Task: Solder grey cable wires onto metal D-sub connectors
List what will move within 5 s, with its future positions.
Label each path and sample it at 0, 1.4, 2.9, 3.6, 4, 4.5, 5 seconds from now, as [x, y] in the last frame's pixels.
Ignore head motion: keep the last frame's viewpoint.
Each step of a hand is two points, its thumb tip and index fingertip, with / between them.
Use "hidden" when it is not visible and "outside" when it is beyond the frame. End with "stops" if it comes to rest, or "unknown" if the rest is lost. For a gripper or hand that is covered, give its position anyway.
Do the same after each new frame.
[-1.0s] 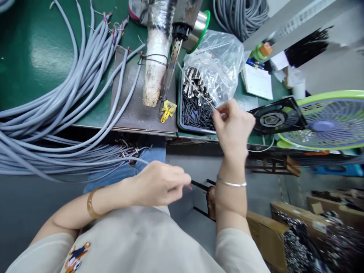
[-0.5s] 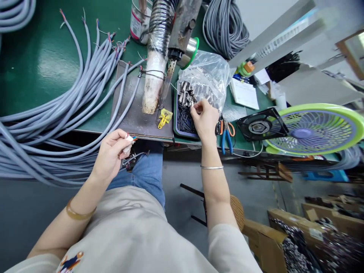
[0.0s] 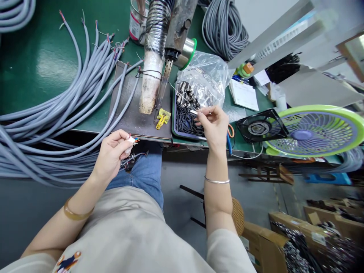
grey cable with coloured wire ends: [129, 144] [140, 140] [148, 128] [148, 127] [147, 126] [147, 128] [143, 130]
metal D-sub connector: [195, 112] [168, 141] [160, 125] stops
left hand: [136, 141]/[129, 143] [149, 140]/[145, 141] [157, 126]/[151, 130] stops
right hand: [198, 114]/[202, 116] [172, 143]/[176, 148] [164, 134]/[164, 136] [162, 134]/[163, 136] [161, 131]/[162, 134] stops

